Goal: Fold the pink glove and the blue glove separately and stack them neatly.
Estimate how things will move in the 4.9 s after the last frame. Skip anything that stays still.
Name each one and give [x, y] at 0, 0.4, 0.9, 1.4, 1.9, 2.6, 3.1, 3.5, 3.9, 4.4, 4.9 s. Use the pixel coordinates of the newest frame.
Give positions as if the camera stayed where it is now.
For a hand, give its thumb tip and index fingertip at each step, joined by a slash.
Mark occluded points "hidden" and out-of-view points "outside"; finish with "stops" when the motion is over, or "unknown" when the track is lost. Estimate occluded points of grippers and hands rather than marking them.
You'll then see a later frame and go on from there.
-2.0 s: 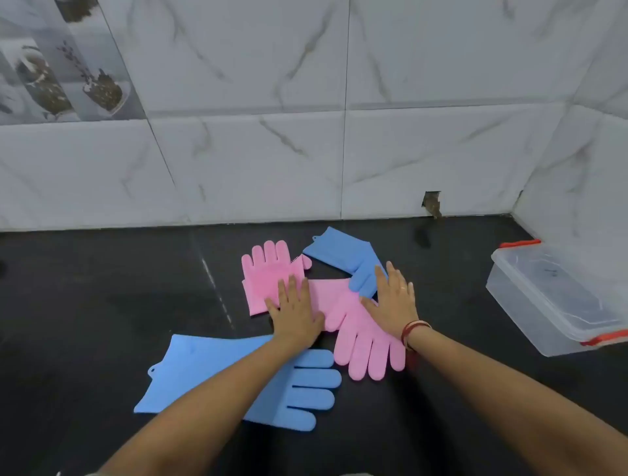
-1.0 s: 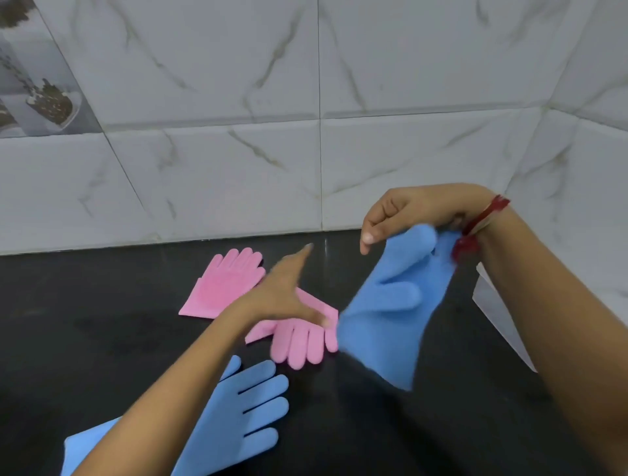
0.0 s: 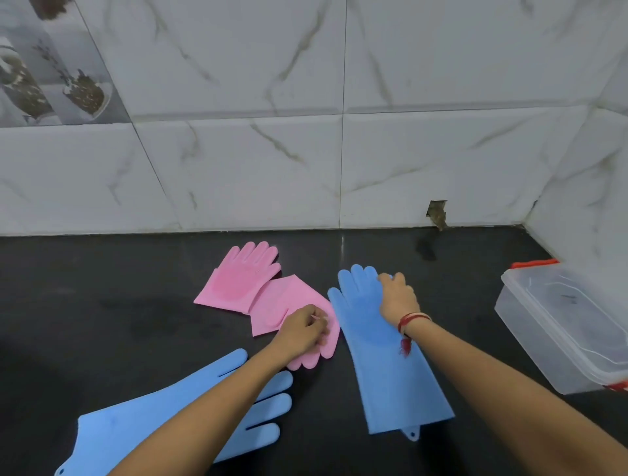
blue rubber glove: [167, 420] [167, 420] [167, 420] [167, 420] [167, 420] [167, 420] [179, 439] [348, 377] [400, 354] [387, 325] [367, 328]
pink rubber glove: [291, 312] [303, 318] [316, 273] [360, 318] [374, 317] [235, 303] [233, 314] stops
left hand: [322, 317]/[326, 321] [308, 327]/[281, 291] [315, 222]/[322, 217] [337, 260]/[369, 263] [360, 282]/[373, 274] [216, 268]/[229, 272] [223, 276]/[190, 261] [353, 319]/[372, 306] [387, 312]/[386, 305] [365, 312]/[365, 303] [345, 289]/[344, 293]
right hand: [389, 298]/[382, 280] [335, 328]/[323, 304] [324, 274]/[326, 234] [351, 284]/[357, 253] [377, 285]/[379, 257] [268, 307]/[283, 280] [253, 403]/[271, 382] [363, 282]/[349, 267] [426, 284]/[388, 295] [394, 308]/[390, 296] [381, 308]/[383, 294]

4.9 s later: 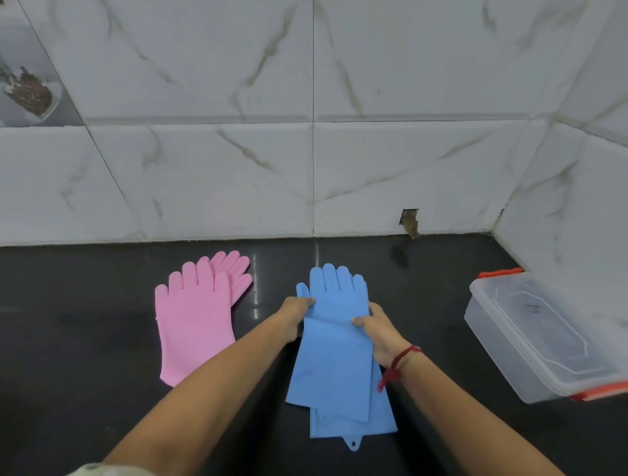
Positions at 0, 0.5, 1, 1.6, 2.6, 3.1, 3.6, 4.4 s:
blue rubber glove: [365, 422] [365, 422] [365, 422] [325, 375] [321, 376] [326, 373] [326, 351] [311, 328]
blue rubber glove: [334, 345] [343, 359] [342, 365] [336, 346] [329, 362] [332, 359] [331, 344] [314, 328]
left hand: [316, 301]/[316, 305] [328, 364]/[308, 327] [302, 370]/[321, 358] [317, 416]/[310, 386] [323, 432]/[325, 361] [301, 398]/[318, 354] [295, 313]/[299, 334] [349, 365]/[338, 332]
right hand: [353, 320]/[355, 305] [363, 336]/[360, 298] [393, 372]/[367, 362] [367, 350]/[373, 366] [340, 392]/[333, 354] [359, 408]/[351, 361] [357, 310]/[362, 343] [331, 322]/[331, 303]

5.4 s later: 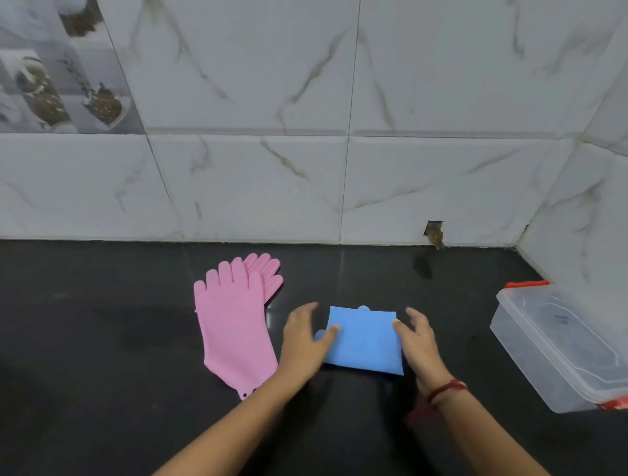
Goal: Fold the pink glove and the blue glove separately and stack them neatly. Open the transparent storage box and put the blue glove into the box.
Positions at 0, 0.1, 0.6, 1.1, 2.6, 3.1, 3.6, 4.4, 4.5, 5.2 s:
blue rubber glove: [363, 340] [361, 340] [366, 339] [370, 342] [391, 368] stops
blue rubber glove: [363, 340] [361, 340] [366, 339] [370, 342] [391, 368] stops
transparent storage box lid: [569, 339] [569, 339] [569, 339] [569, 339] [569, 339] [569, 339] [569, 339] [569, 339] [569, 339] [561, 356]
left hand: [336, 325]/[315, 300] [323, 332]/[299, 319] [346, 340]/[329, 329] [343, 342]/[338, 336] [563, 347]/[560, 314] [572, 341]/[571, 328] [573, 344]/[574, 327] [510, 280]/[505, 296] [507, 286]/[504, 299] [521, 301]/[513, 300]
right hand: [394, 320]/[405, 308] [398, 334]/[404, 331] [390, 342]/[390, 346] [393, 345]/[398, 347] outside outside [626, 349]/[627, 356] [561, 330]/[558, 313] [561, 332]/[557, 315] [535, 295]/[511, 290]

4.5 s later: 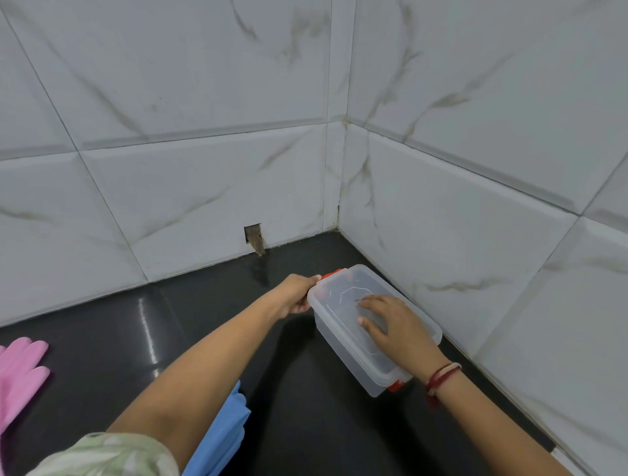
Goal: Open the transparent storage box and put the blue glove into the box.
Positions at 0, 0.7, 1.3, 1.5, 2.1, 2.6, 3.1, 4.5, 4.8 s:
blue rubber glove: [218, 432] [218, 432] [218, 432] [218, 432] [218, 432] [218, 432] [196, 427] [366, 288] [351, 319]
blue rubber glove: [218, 432] [218, 432] [218, 432] [218, 432] [218, 432] [218, 432] [196, 427] [366, 288] [351, 319]
transparent storage box lid: [374, 320] [375, 330] [400, 319] [426, 325] [474, 438] [443, 457] [422, 440] stops
left hand: [321, 278]/[324, 291] [335, 289]/[330, 290] [333, 283]/[332, 289] [327, 267]/[324, 281] [310, 301]/[304, 300] [237, 375]/[228, 354] [206, 412]/[165, 390] [360, 283]/[367, 270] [345, 309]/[350, 301]
right hand: [359, 316]/[357, 298] [342, 281]/[324, 282] [381, 249]/[362, 243] [451, 269]/[426, 254] outside outside outside [378, 287]/[382, 276] [366, 314]/[363, 310]

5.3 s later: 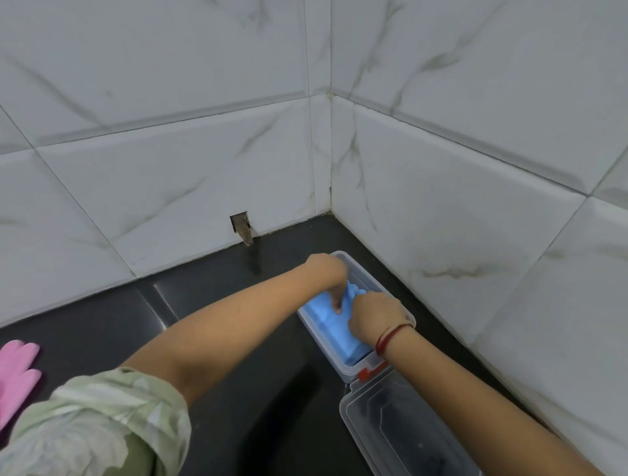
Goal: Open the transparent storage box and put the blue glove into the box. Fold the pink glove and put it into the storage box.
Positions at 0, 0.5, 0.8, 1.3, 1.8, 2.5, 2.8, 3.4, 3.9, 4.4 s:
pink rubber glove: outside outside outside outside outside [36, 409] [106, 424] outside stops
pink rubber glove: [16, 375] [16, 375] [16, 375] [16, 375] [16, 375] [16, 375] [16, 375] [8, 417] outside outside
left hand: [341, 310]/[335, 280] [350, 326]/[344, 307] [331, 298]/[334, 299] [10, 431]/outside outside [4, 359]/[94, 358] [82, 360]/[123, 371] [36, 430]/outside outside outside
right hand: [355, 307]/[360, 304] [353, 327]/[347, 314] [350, 306]/[355, 294] [101, 424]/[84, 422] outside outside [58, 431]/[68, 407] outside [15, 456]/[17, 468] [15, 440]/[25, 416]

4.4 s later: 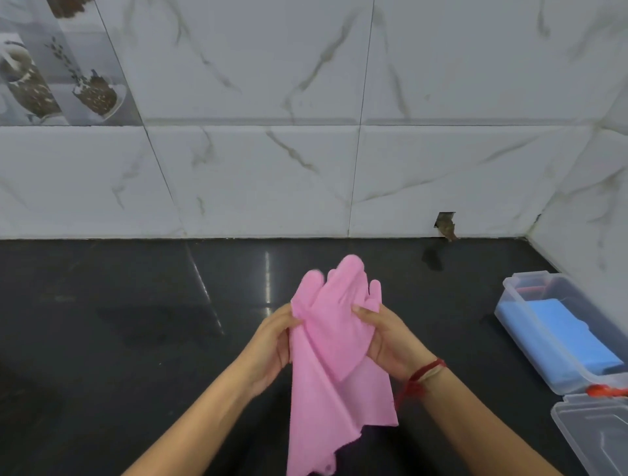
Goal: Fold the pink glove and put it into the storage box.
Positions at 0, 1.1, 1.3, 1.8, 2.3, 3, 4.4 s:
pink rubber glove: [373, 393] [373, 393] [373, 393] [373, 393] [353, 350] [355, 317] [355, 306]
pink rubber glove: [329, 353] [350, 343] [352, 347] [355, 349] [352, 347] [352, 318] [349, 312]
left hand: [305, 315]/[319, 301] [333, 319]/[334, 316] [332, 344]/[319, 326] [310, 353]/[310, 321] [320, 384]/[330, 365] [322, 326]/[307, 345] [333, 281]/[329, 295]
right hand: [350, 305]/[339, 295] [369, 301]/[373, 288] [368, 314]/[378, 281] [385, 325]/[385, 304] [390, 388]/[378, 374] [382, 324]/[392, 313] [374, 313]/[371, 304]

